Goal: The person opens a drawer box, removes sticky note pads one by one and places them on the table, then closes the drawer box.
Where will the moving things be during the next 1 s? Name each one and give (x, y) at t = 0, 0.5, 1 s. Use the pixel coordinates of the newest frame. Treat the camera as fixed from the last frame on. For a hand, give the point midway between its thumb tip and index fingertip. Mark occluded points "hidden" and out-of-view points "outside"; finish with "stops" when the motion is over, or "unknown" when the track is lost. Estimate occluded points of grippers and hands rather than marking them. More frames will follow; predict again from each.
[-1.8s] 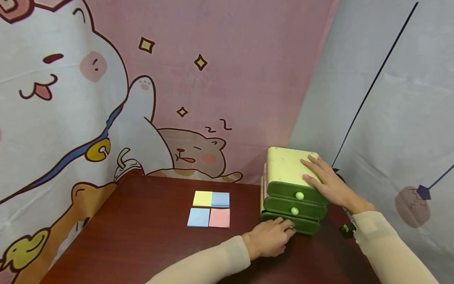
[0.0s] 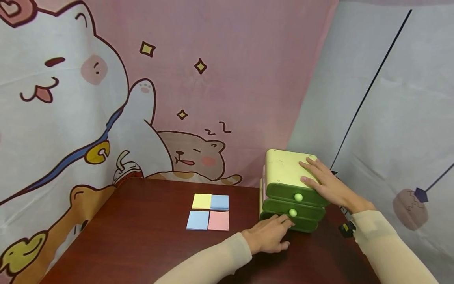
left hand: (298, 236) (290, 236) (276, 231)

